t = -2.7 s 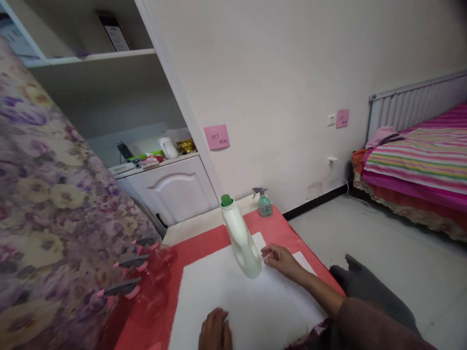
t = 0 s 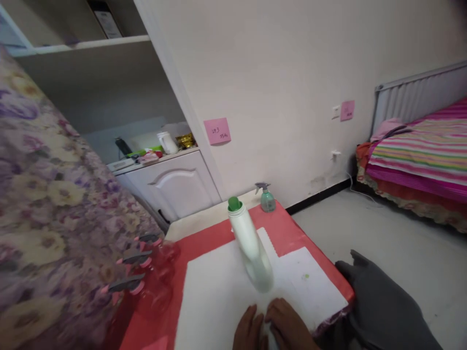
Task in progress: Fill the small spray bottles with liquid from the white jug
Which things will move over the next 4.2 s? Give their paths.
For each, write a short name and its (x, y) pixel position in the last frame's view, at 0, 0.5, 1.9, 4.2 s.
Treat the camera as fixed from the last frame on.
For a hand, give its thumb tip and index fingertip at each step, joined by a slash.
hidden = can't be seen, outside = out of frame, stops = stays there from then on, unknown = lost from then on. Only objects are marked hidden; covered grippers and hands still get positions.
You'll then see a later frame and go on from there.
clear pink spray bottle: (155, 297) (155, 297) (150, 305) hidden
left hand: (260, 331)/(261, 315) (185, 314)/(185, 305) (153, 301)/(136, 302) unknown
right hand: (276, 327)/(267, 325) (277, 332)/(269, 335) (277, 341)/(260, 342) unknown

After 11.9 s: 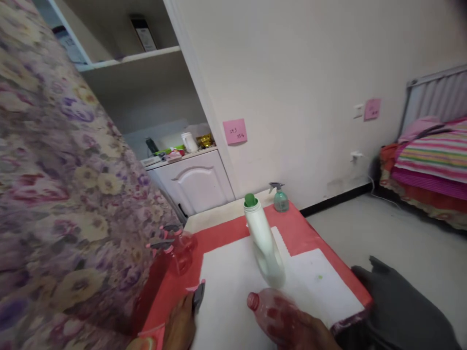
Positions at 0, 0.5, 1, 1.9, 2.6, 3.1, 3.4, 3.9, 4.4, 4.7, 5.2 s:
white jug with green spout: (264, 243) (264, 243) (264, 243) (264, 243) (265, 244) (274, 235) (285, 238) (295, 257) stops
clear pink spray bottle: (276, 314) (261, 298) (253, 292) (245, 286) (246, 289) (240, 285) (238, 286) (238, 288) (236, 290) (234, 291) (232, 293)
right hand: (295, 311)/(274, 304) (285, 301)/(261, 295) (280, 318)/(269, 303) (281, 266)/(282, 255) (259, 256)/(265, 257) (270, 239)/(282, 245) (276, 242)/(285, 237) (279, 257)/(282, 243) unknown

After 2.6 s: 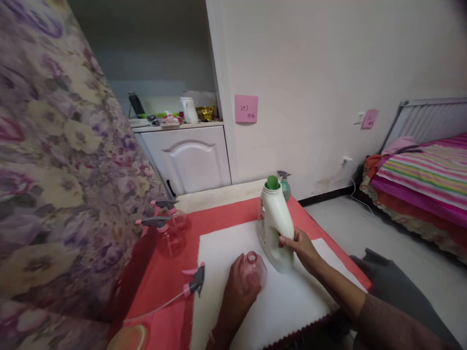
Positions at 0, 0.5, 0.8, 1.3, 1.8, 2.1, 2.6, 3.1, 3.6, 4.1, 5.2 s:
white jug with green spout: (276, 228) (285, 221) (299, 224) (310, 242) (313, 244) (314, 245) (312, 243) (309, 241) stops
clear pink spray bottle: (252, 272) (246, 269) (245, 269) (245, 271) (245, 274) stops
left hand: (255, 279)/(243, 256) (247, 274)/(237, 256) (248, 278)/(238, 256) (248, 279)/(237, 255) (249, 282)/(238, 255) (249, 275)/(242, 252) (249, 261)/(248, 250) stops
right hand: (279, 239)/(281, 241) (290, 223)/(301, 229) (300, 225)/(307, 222) (306, 240)/(304, 227) unknown

